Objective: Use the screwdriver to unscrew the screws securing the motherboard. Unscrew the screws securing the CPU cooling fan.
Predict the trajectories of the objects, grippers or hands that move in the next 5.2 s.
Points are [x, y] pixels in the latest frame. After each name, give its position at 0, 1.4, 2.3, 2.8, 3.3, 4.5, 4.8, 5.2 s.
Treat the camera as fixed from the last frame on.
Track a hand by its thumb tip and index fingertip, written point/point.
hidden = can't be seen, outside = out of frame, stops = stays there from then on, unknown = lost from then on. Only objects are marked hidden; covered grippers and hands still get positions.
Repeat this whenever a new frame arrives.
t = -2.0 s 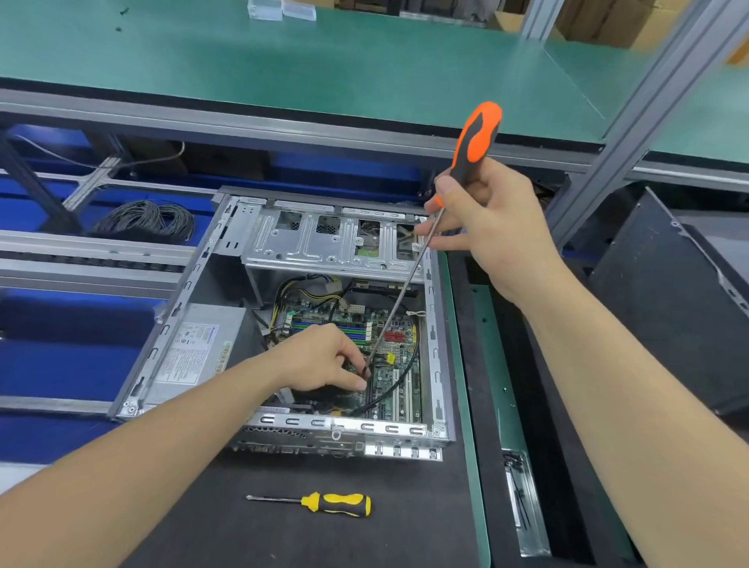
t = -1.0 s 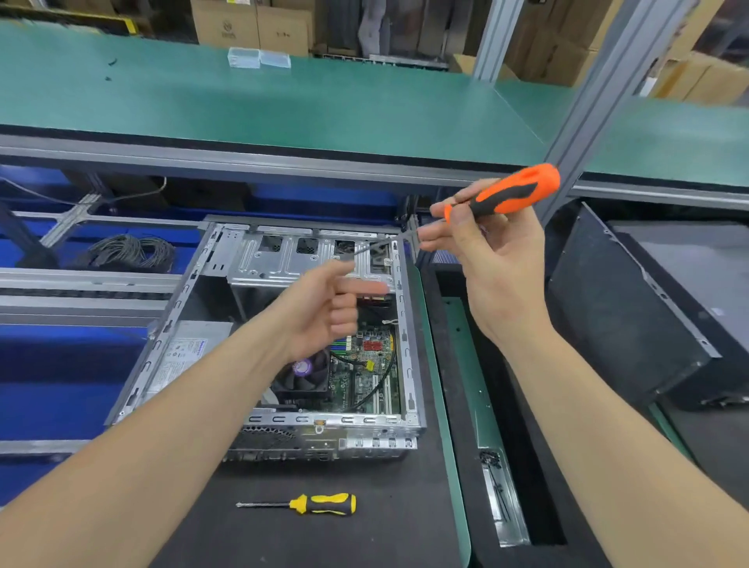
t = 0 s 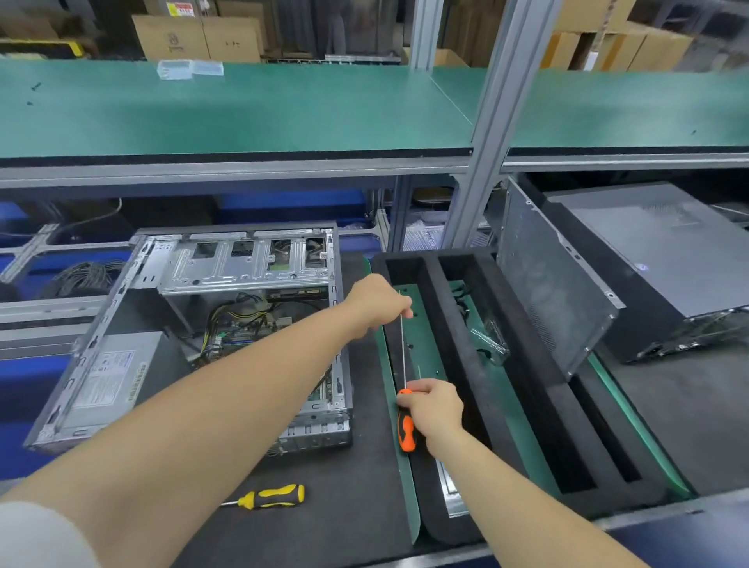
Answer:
long orange-handled screwdriver: [405, 392] [395, 427] stops
green motherboard with cooling fan: [246, 337] [246, 337] [246, 337] [246, 337] [246, 337] [254, 369] [259, 364] [264, 367]
left hand: [402, 304]/[408, 319] [414, 349]/[429, 347] [426, 333]/[429, 359] [445, 332]/[449, 342] [351, 253]/[372, 251] [221, 395]/[229, 344] [228, 373]/[237, 326] [231, 358]/[240, 313]
right hand: [402, 400]/[406, 389] [453, 346]/[445, 344] [434, 379]/[436, 370] [439, 360]/[431, 352] [378, 268]/[367, 264] [244, 399]/[251, 339] [245, 382]/[249, 315] [249, 365]/[255, 305]

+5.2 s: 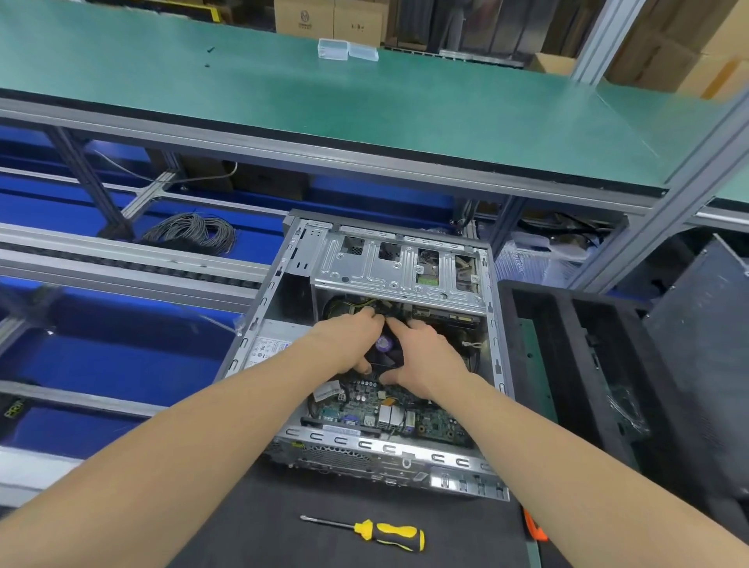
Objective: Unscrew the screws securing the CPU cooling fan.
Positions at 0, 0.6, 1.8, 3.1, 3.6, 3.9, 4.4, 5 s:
green motherboard with cooling fan: [392, 384] [404, 363] [412, 360] [392, 387] [397, 381] [398, 382] [401, 382] [386, 392]
black cable with orange connector: [448, 423] [448, 423] [448, 423] [448, 423] [426, 403] [413, 392] [426, 364] [367, 312]
left hand: [363, 367]/[375, 320] [355, 341]/[403, 337] [388, 349]/[389, 347] [338, 400]/[330, 400] [346, 393]/[357, 396] unknown
right hand: [381, 380]/[392, 315] [359, 388]/[352, 390] [350, 390]/[338, 388] [404, 369]/[345, 338] [434, 392]/[428, 395] [425, 389]/[420, 392] [419, 369]/[429, 379] [377, 340]/[366, 321]

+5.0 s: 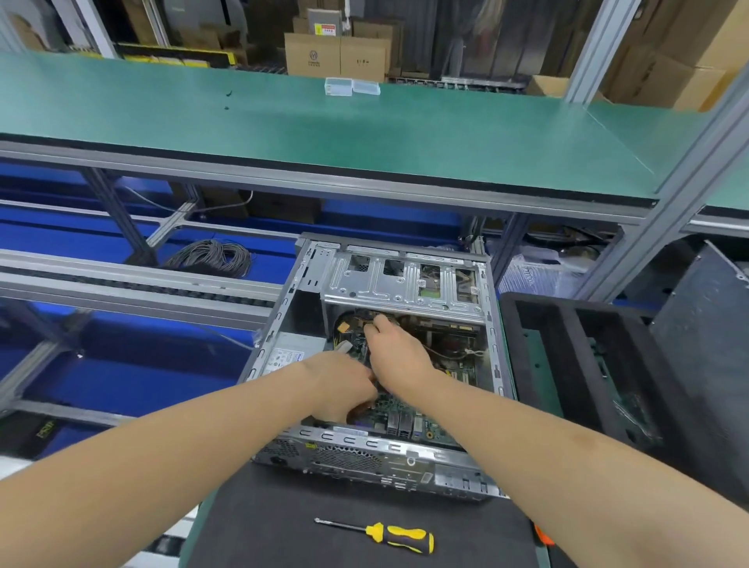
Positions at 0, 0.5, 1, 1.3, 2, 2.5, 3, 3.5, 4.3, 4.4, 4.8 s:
green motherboard with cooling fan: [392, 398] [393, 396] [397, 399] [397, 397] [391, 404] [408, 380] [404, 381] [403, 383] [403, 377] [401, 378] [410, 374]
left hand: [349, 409]/[356, 402] [352, 411]/[373, 371] [328, 394]/[338, 418] [324, 400]/[328, 429] [342, 410]/[348, 426] [334, 423]/[335, 387] [319, 347]/[335, 348] [326, 414]/[351, 373] [340, 339]/[343, 346] [336, 320]/[338, 336] [343, 315]/[345, 321]
right hand: [383, 350]/[372, 333] [395, 367]/[399, 343] [391, 388]/[354, 338] [386, 371]/[362, 342] [390, 388]/[365, 370] [394, 348]/[366, 338] [418, 365]/[365, 347] [424, 389]/[370, 350] [417, 386]/[361, 340] [414, 392]/[340, 335] [435, 391]/[350, 329]

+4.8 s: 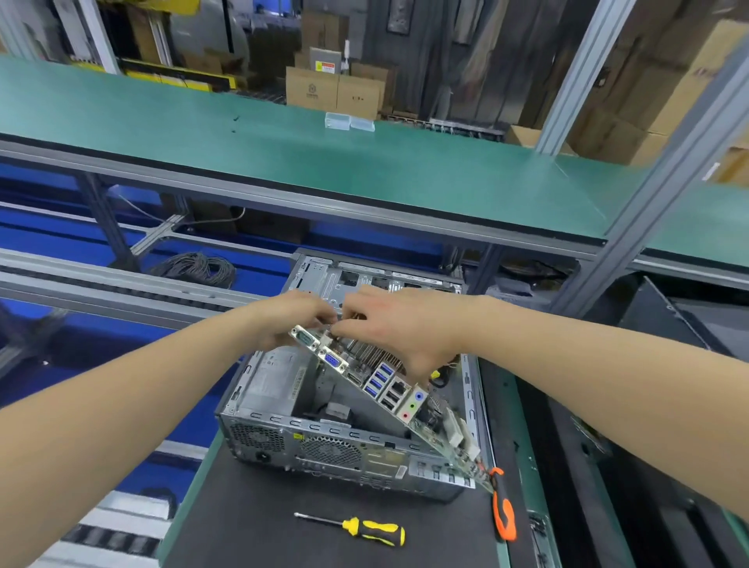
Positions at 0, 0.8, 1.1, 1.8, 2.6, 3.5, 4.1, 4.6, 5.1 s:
yellow and black screwdriver: [352, 526] [352, 526] [352, 526] [352, 526] [352, 526] [352, 526] [347, 515] [361, 397] [450, 276]
green motherboard with cooling fan: [392, 375] [381, 345] [405, 355] [393, 377] [388, 377] [396, 375] stops
left hand: [335, 320]/[337, 326] [321, 267]/[321, 273] [316, 251]/[317, 251] [313, 314]/[310, 319] [322, 311]/[320, 314] [544, 420]/[558, 426] [350, 542]/[351, 512] [354, 442]/[362, 433] [397, 295]/[413, 295]
right hand: [413, 387]/[343, 329] [410, 356]/[335, 283] [426, 352]/[353, 302] [368, 362]/[338, 351] [388, 370]/[334, 321] [511, 486]/[516, 495] [380, 543]/[385, 515] [377, 408]/[381, 417] [456, 250]/[466, 269]

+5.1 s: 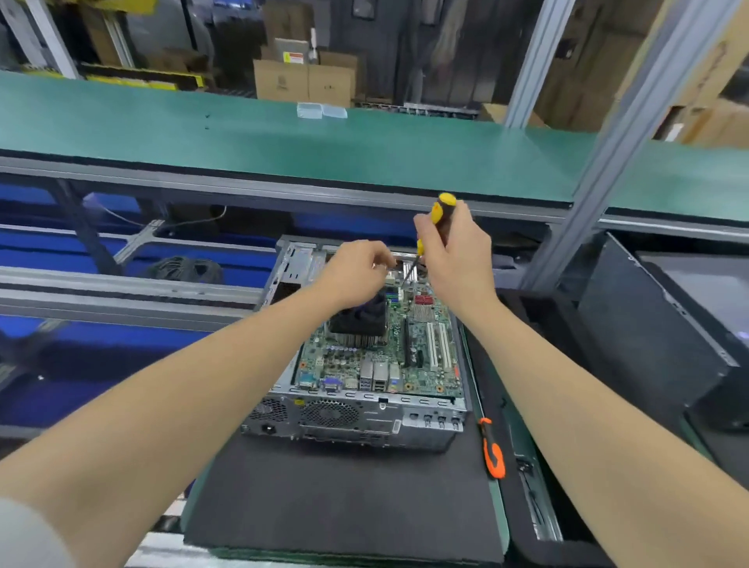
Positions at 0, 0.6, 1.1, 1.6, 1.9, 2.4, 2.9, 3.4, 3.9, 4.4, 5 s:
yellow and black screwdriver: [424, 242] [410, 256] [405, 259] [392, 255] [400, 263] [390, 261] [395, 262] [400, 263] [402, 261] [400, 264] [396, 263]
left hand: [378, 265]/[393, 265] [368, 281]/[365, 291] [372, 279]/[366, 292] [393, 297]/[386, 302] [399, 280]/[391, 298] [398, 335]/[380, 310] [408, 287]/[405, 296] [398, 277]/[395, 294] [399, 279]/[395, 292] [399, 283]/[391, 298] [400, 286]/[393, 296]
right hand: [424, 215]/[435, 233] [400, 231]/[414, 245] [393, 236]/[408, 247] [378, 247]/[394, 240] [371, 219]/[406, 216] [370, 251]/[388, 235] [391, 255]/[393, 244] [390, 236]/[414, 244] [401, 258]/[412, 236] [384, 222]/[423, 230] [393, 251]/[405, 238]

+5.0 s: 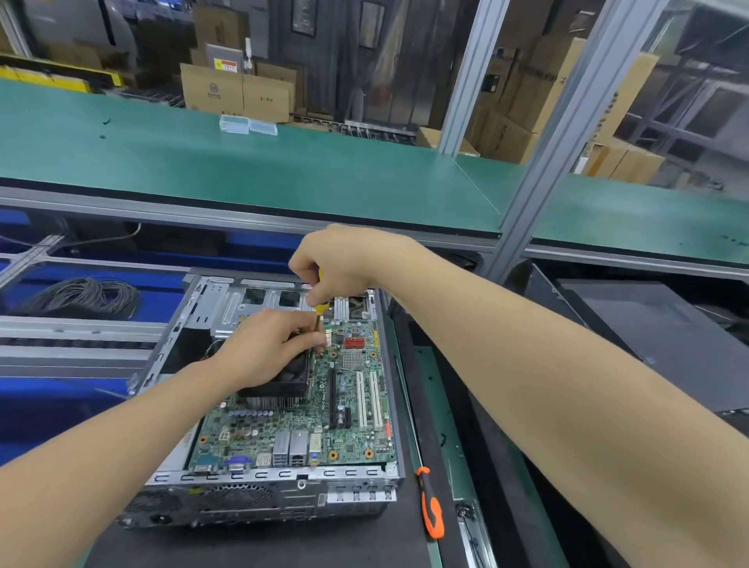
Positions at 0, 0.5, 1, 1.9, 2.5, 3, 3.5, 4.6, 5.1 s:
left hand: [323, 334]/[316, 345] [323, 334]/[319, 348] [322, 335]/[319, 347] [322, 336]/[317, 349] [325, 337]/[309, 347] [312, 333]/[320, 345] [302, 324]/[311, 338] [317, 328]/[327, 336] [318, 335]/[322, 346]
right hand: [311, 298]/[324, 284] [305, 293]/[309, 284] [307, 290]/[325, 296] [285, 294]/[311, 282] [323, 310]/[327, 295] [275, 277]/[316, 277] [316, 311]/[318, 296] [294, 284]/[330, 279] [314, 313]/[305, 294]

